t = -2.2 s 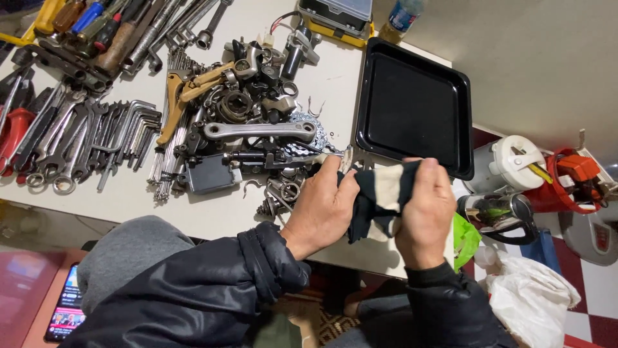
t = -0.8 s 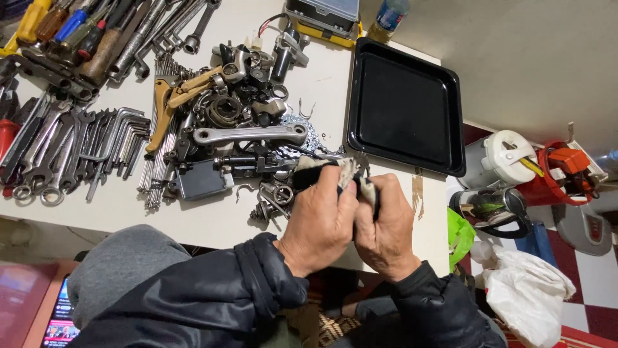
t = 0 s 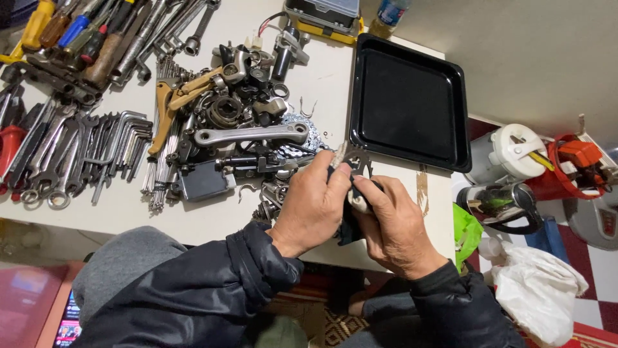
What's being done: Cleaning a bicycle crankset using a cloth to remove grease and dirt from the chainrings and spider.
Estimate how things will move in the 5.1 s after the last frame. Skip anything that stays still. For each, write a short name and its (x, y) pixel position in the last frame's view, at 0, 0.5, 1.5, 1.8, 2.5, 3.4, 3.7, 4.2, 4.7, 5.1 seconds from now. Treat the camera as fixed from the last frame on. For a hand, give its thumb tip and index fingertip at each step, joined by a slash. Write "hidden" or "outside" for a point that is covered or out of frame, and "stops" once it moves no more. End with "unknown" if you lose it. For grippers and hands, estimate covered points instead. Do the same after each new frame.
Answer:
silver crank arm with chainring: (355, 169) (349, 169) (358, 178) (356, 190) (356, 194) (384, 167) (380, 168) (377, 176) (377, 178) (391, 171)
black and cream striped cloth: (353, 201) (351, 202) (378, 202) (378, 181) (430, 183) (364, 168) (358, 173) (352, 171) (353, 171) (369, 182)
left hand: (343, 165)/(341, 173) (337, 162)/(336, 169) (329, 158)/(339, 175) (327, 135)/(343, 155) (341, 170)/(329, 185) (345, 180)/(352, 157) (363, 200)/(361, 177) (334, 159)/(356, 145) (323, 191)/(319, 146) (350, 181)/(367, 160)
right hand: (358, 204)/(355, 176) (357, 202)/(358, 167) (383, 204)/(384, 180) (387, 206)/(383, 187) (451, 181)/(448, 167) (387, 178)/(383, 177) (389, 163)/(405, 161) (385, 165)/(401, 154) (391, 171)/(408, 157) (397, 173)/(414, 159)

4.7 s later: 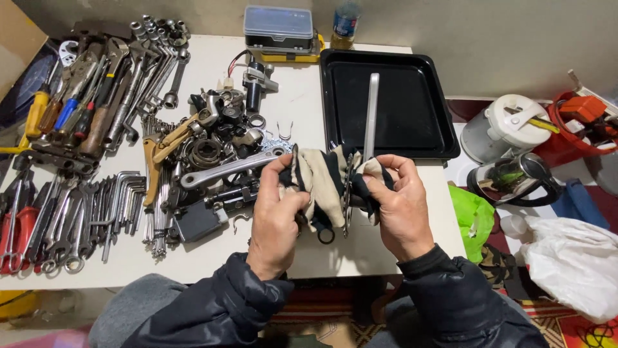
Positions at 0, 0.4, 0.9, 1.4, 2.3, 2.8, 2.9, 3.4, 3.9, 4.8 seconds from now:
silver crank arm with chainring: (354, 186) (366, 176) (368, 167) (373, 165) (384, 183) (382, 175) (379, 175) (369, 182) (376, 185) (354, 189)
black and cream striped cloth: (328, 184) (342, 192) (358, 200) (366, 197) (348, 172) (359, 202) (357, 197) (351, 192) (355, 190) (364, 199)
left hand: (301, 210)/(291, 168) (314, 198)/(331, 173) (344, 202)/(363, 188) (368, 218)/(367, 181) (301, 190)/(310, 188) (350, 229)/(358, 193) (357, 236)/(353, 198) (368, 225)/(372, 206) (364, 231)/(363, 203) (328, 188)/(341, 181)
right hand: (365, 176)/(380, 159) (371, 177)/(386, 159) (367, 183)/(379, 162) (369, 186)/(383, 158) (403, 167)/(419, 154) (387, 171)/(404, 160) (388, 171)/(405, 159) (371, 179)/(388, 162) (388, 174)/(400, 165) (377, 169)/(381, 162)

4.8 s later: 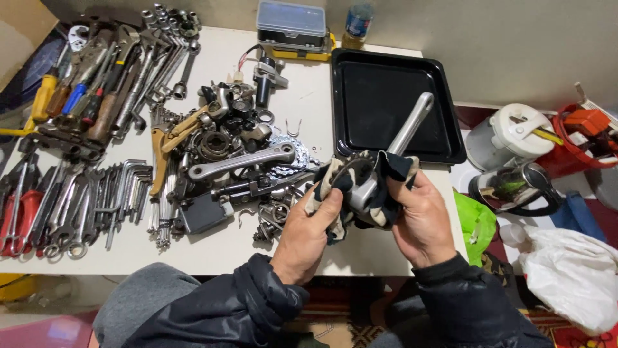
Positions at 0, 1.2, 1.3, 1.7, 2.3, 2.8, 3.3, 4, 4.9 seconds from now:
silver crank arm with chainring: (362, 189) (353, 192) (352, 193) (357, 201) (351, 204) (350, 200) (352, 202) (359, 208) (347, 208)
black and cream striped cloth: (372, 198) (342, 186) (338, 186) (348, 188) (339, 186) (338, 187) (338, 183) (356, 183) (418, 184)
left hand: (337, 186)/(349, 179) (331, 182)/(343, 208) (331, 181)/(338, 203) (337, 185)/(342, 202) (338, 184)/(341, 204) (338, 184)/(337, 203) (343, 187)/(339, 203) (348, 198)/(344, 214) (306, 170)/(335, 174)
right hand: (386, 170)/(389, 162) (359, 194)/(356, 188) (351, 201)/(348, 196) (368, 190)/(367, 178) (353, 201)/(349, 201) (346, 207)/(342, 208) (358, 202)/(352, 200) (394, 161)/(396, 156) (442, 151)/(426, 147)

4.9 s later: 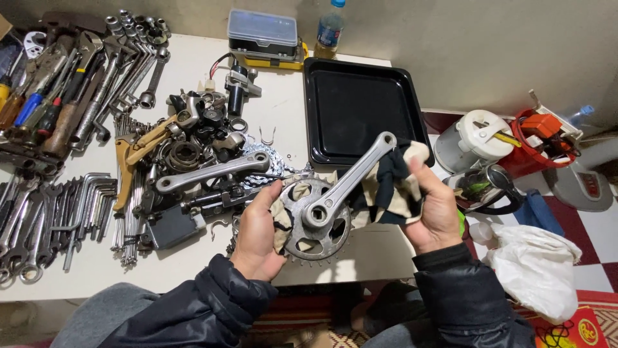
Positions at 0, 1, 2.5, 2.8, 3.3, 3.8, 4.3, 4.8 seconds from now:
silver crank arm with chainring: (321, 215) (319, 202) (312, 159) (299, 168) (307, 164) (307, 120) (250, 99) (319, 130)
black and cream striped cloth: (388, 189) (303, 219) (350, 251) (345, 258) (344, 255) (339, 240) (346, 183) (363, 202)
left hand: (279, 179)/(308, 182) (278, 183)/(293, 192) (338, 217)/(343, 198) (329, 208)/(330, 196) (339, 215)/(323, 228) (339, 165)/(331, 147) (286, 121)/(286, 122) (329, 175)/(325, 172)
right hand: (410, 156)/(395, 152) (378, 194)/(374, 190) (340, 235)/(327, 234) (331, 240)/(333, 247) (330, 233)/(314, 227) (337, 225)/(332, 223) (366, 212)/(369, 214) (344, 202)/(357, 187)

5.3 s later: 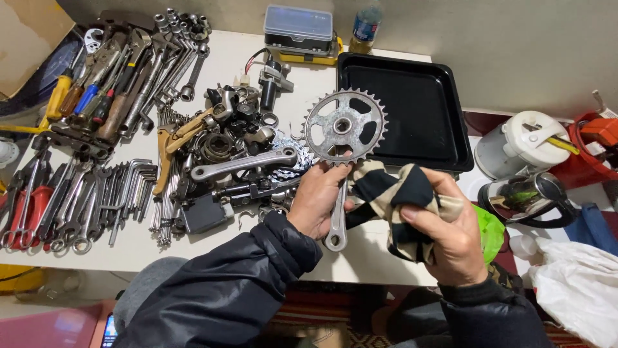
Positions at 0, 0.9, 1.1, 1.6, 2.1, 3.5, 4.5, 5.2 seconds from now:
silver crank arm with chainring: (344, 130) (343, 124) (343, 131) (356, 133) (354, 139) (365, 163) (377, 175) (392, 178)
black and cream striped cloth: (398, 203) (353, 216) (359, 200) (363, 197) (367, 213) (391, 194) (439, 181) (454, 165)
left hand: (353, 167)/(351, 164) (345, 152)/(351, 170) (340, 154)/(350, 161) (344, 155)/(360, 170) (341, 159)/(359, 179) (352, 182)/(367, 214) (363, 226)/(357, 242) (370, 229)/(356, 246)
right hand: (406, 210)/(415, 171) (350, 229)/(348, 203) (357, 197)/(361, 175) (360, 200)/(362, 181) (361, 214)/(359, 195) (387, 203)/(391, 178) (440, 165)/(460, 158) (448, 162)/(462, 136)

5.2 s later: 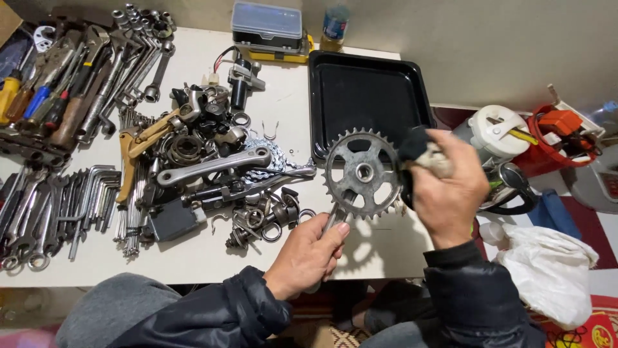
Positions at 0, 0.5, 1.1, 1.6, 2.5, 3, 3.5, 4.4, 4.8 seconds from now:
silver crank arm with chainring: (363, 175) (355, 173) (359, 172) (353, 177) (349, 179) (352, 184) (354, 197) (356, 186) (364, 201)
black and cream striped cloth: (421, 159) (386, 181) (402, 178) (376, 174) (341, 187) (348, 187) (352, 169) (334, 204) (376, 157)
left hand: (344, 226)/(331, 244) (344, 218)/(339, 235) (344, 222)/(339, 239) (342, 225)/(342, 237) (342, 228)/(341, 248) (343, 232)/(342, 248) (347, 235)/(345, 248) (340, 237)/(336, 250) (349, 238)/(342, 251)
right hand: (415, 157)/(427, 132) (400, 190)/(379, 169) (408, 188)/(406, 156) (389, 181)/(376, 162) (348, 192)/(337, 175) (351, 195)/(345, 175) (360, 178)/(354, 157) (345, 207)/(326, 195) (379, 161)/(375, 144)

